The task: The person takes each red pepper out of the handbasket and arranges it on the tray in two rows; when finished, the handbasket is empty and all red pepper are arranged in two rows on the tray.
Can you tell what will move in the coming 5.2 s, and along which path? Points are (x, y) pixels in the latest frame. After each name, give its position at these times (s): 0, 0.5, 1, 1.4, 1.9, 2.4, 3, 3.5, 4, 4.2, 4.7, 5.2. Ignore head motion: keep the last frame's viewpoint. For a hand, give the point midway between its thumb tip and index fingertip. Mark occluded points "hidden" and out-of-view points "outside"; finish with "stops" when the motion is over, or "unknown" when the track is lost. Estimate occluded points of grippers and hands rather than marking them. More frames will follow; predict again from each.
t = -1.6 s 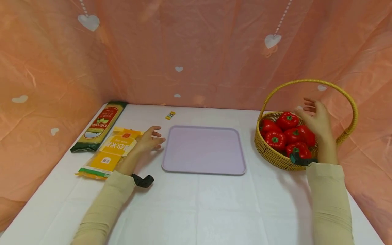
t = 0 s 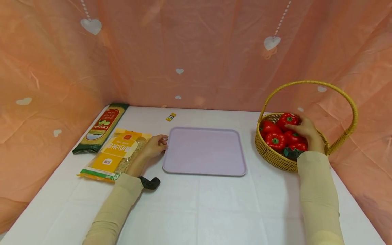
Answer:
red bell pepper: (288, 122) (289, 121) (287, 111) (264, 111) (226, 117) (198, 122) (183, 123) (180, 125) stops
right hand: (287, 119) (290, 117) (292, 107) (268, 107) (229, 113) (198, 118) (183, 119) (180, 121) stops

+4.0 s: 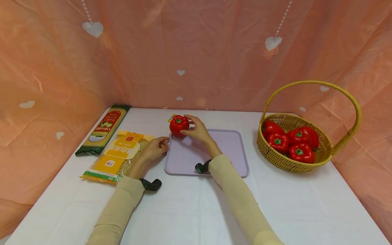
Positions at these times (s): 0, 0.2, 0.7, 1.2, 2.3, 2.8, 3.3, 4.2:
right hand: (180, 123) (179, 123) (180, 123) (181, 123) (227, 116) (261, 117) (271, 117) (271, 120)

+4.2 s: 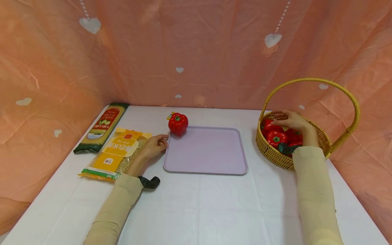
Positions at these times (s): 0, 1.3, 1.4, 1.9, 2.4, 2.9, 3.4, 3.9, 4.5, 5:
red bell pepper: (270, 126) (271, 126) (271, 126) (272, 123) (278, 116) (275, 111) (253, 109) (228, 113) (212, 119) (205, 125)
right hand: (270, 118) (266, 124) (266, 124) (268, 122) (278, 111) (280, 107) (257, 107) (232, 110) (215, 115) (208, 120)

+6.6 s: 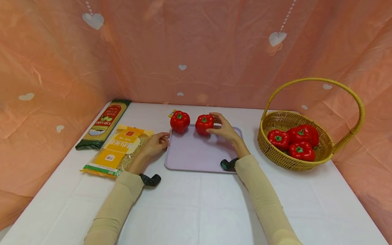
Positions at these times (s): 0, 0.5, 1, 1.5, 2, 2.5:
right hand: (206, 121) (207, 120) (207, 120) (206, 121) (208, 119) (224, 110)

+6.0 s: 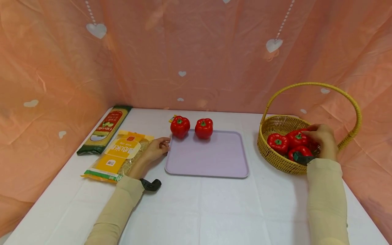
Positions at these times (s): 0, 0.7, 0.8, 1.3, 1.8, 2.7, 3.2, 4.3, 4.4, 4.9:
red bell pepper: hidden (303, 126) (304, 124) (305, 115) (293, 113) (250, 120) (238, 123) (228, 131) stops

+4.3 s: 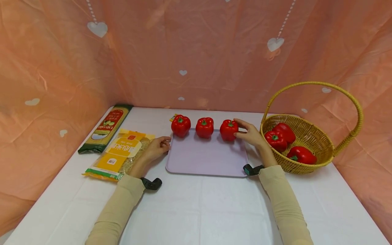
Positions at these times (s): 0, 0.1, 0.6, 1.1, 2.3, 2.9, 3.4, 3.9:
right hand: (232, 127) (232, 127) (231, 128) (231, 127) (252, 117) (281, 110) (285, 115) (287, 116)

